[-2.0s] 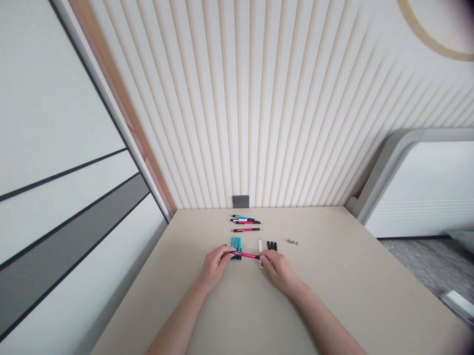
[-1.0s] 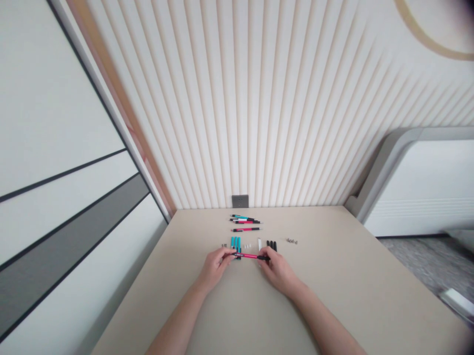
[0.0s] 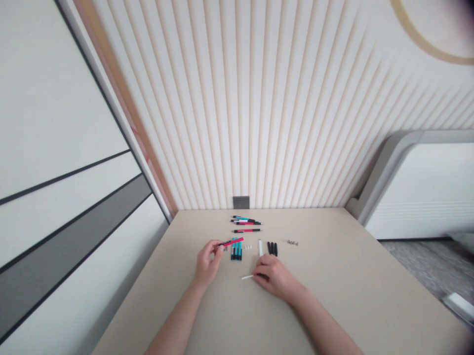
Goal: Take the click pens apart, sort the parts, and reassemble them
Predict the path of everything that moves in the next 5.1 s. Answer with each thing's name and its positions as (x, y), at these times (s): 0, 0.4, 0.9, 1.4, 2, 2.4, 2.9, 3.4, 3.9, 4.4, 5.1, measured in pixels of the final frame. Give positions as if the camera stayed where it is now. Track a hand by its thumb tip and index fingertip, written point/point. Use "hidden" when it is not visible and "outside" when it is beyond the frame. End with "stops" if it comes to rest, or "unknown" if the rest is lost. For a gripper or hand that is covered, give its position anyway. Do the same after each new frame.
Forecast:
pink pen barrel: (233, 242) (240, 255) (242, 264) (239, 258) (224, 241) (227, 244) (227, 245) (227, 243) (223, 240) (223, 238) (230, 246)
left hand: (222, 247)/(223, 246) (230, 256)/(231, 256) (235, 261)/(235, 264) (229, 254)/(230, 256) (216, 244)/(217, 241) (219, 246)/(220, 244) (219, 246)/(221, 244) (220, 245)/(222, 243) (219, 244)/(219, 240) (220, 245)/(221, 240) (229, 254)/(232, 251)
right hand: (255, 276)/(253, 279) (257, 265)/(254, 261) (252, 270)/(252, 272) (255, 267)/(255, 271) (259, 260)/(259, 263) (259, 255)/(256, 255) (255, 254)/(253, 255) (260, 256)/(258, 258) (262, 248)/(259, 249) (259, 245)/(254, 245) (257, 245)/(254, 244)

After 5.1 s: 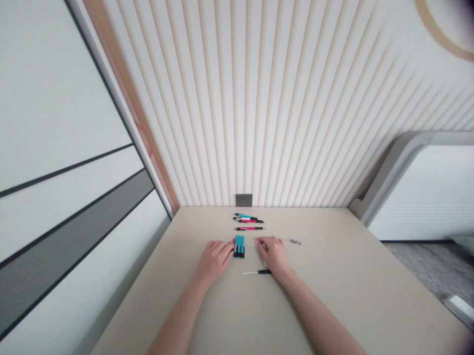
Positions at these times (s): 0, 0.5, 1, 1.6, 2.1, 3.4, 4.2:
white ink refill: (251, 272) (251, 272) (251, 272) (251, 272) (250, 265) (249, 259) (248, 251)
left hand: (232, 252)/(236, 249) (233, 257)/(235, 256) (231, 257)/(233, 256) (232, 258)/(237, 252) (235, 258)/(239, 254) (240, 259)/(241, 261) (235, 254)/(237, 257)
right hand: (260, 243)/(257, 242) (260, 244)/(257, 246) (259, 245)/(255, 240) (259, 245)/(255, 239) (257, 264)/(257, 261) (259, 259)/(254, 262) (272, 250)/(262, 247)

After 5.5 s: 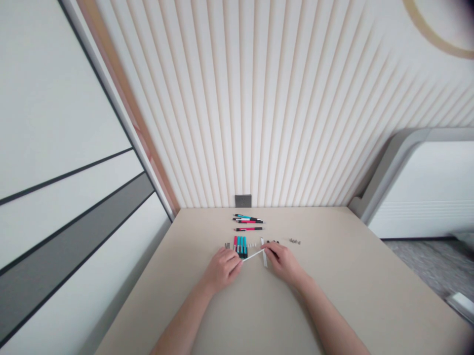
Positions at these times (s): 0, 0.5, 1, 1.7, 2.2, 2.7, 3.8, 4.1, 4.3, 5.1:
black pen grip: (272, 250) (276, 249) (276, 250) (274, 245) (275, 246) (272, 246) (262, 250) (262, 250) (271, 244) (286, 234)
white ink refill: (253, 255) (258, 253) (261, 249) (261, 247) (262, 247) (262, 252) stops
left hand: (241, 262)/(240, 267) (256, 264)/(252, 270) (266, 265)/(260, 263) (264, 268)/(268, 263) (267, 266)/(269, 265) (266, 266)/(268, 258) (255, 256)/(257, 255) (255, 256)/(257, 255) (252, 253)/(256, 248) (222, 244)/(223, 242)
right hand: (267, 251)/(261, 251) (271, 245)/(266, 240) (272, 245)/(266, 244) (274, 245)/(269, 233) (272, 244)/(267, 237) (270, 246)/(264, 237) (262, 253)/(257, 244) (265, 249)/(261, 242) (272, 243)/(266, 241) (285, 236)/(284, 232)

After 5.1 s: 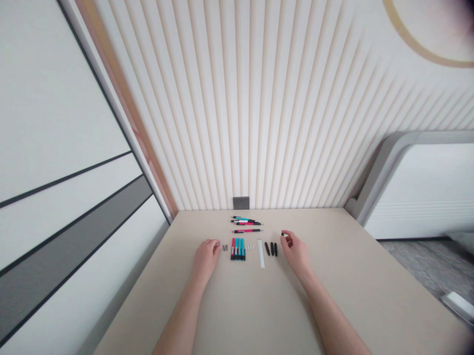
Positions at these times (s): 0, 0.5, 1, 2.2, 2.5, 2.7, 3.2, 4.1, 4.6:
pink pen barrel: (244, 231) (244, 231) (244, 231) (243, 232) (244, 236) (247, 245) (249, 249) stops
black pen grip: (284, 235) (281, 244) (279, 246) hidden hidden hidden hidden hidden hidden
black pen grip: (257, 231) (257, 231) (257, 231) (256, 231) (258, 235) (261, 248) stops
left hand: (220, 246)/(221, 244) (222, 247)/(223, 246) (224, 248)/(225, 246) (222, 247)/(225, 242) (223, 243)/(225, 234) (234, 249)/(237, 241) (237, 251)/(238, 249) stops
right hand: (282, 237)/(281, 233) (281, 245)/(279, 240) (281, 246)/(276, 242) (261, 230)/(259, 232) (264, 236)/(262, 236) (268, 249)/(264, 249) (271, 248)/(266, 249) (272, 247)/(271, 256) (273, 247)/(270, 254)

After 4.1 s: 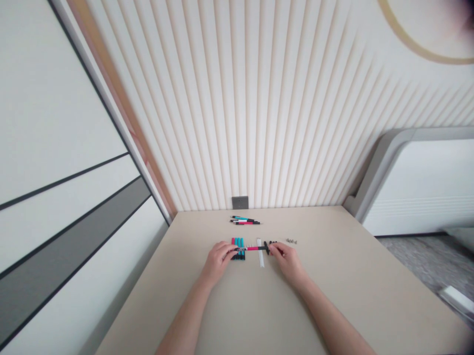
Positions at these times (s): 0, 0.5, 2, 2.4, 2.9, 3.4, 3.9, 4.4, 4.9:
pink pen barrel: (248, 248) (248, 249) (247, 248) (247, 249) (248, 252) (242, 248) (241, 247) (248, 261) (238, 247)
black pen grip: (262, 248) (262, 248) (263, 249) (263, 249) (266, 256) (273, 261) (266, 273) (263, 272) (260, 272)
white ink refill: hidden hidden hidden hidden hidden (259, 254) (251, 274) stops
left hand: (236, 252)/(238, 249) (236, 252)/(239, 251) (234, 249)/(238, 248) (235, 250)/(238, 249) (237, 252)/(239, 252) (231, 248)/(233, 246) (231, 248)/(232, 247) (241, 257)/(242, 257) (227, 244)/(228, 243)
right hand: (270, 246)/(270, 256) (271, 247)/(269, 253) (270, 247)/(266, 254) (267, 253)/(264, 251) (263, 258)/(260, 258) (267, 259)/(264, 262) (257, 275)/(257, 273) (257, 268)/(256, 269) (259, 262)/(259, 266)

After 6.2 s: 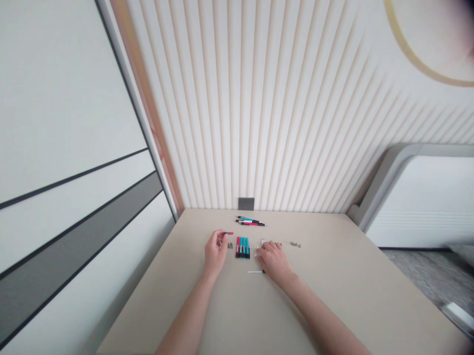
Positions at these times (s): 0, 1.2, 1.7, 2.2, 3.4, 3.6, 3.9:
pink pen barrel: (227, 234) (235, 245) stops
left hand: (227, 235)/(226, 234) (234, 257)/(237, 253) (235, 258)/(239, 256) (234, 257)/(238, 254) (251, 268)/(253, 270) stops
right hand: (260, 256)/(259, 256) (253, 260)/(251, 256) (254, 260)/(254, 261) (258, 255)/(257, 259) (262, 246)/(262, 249) stops

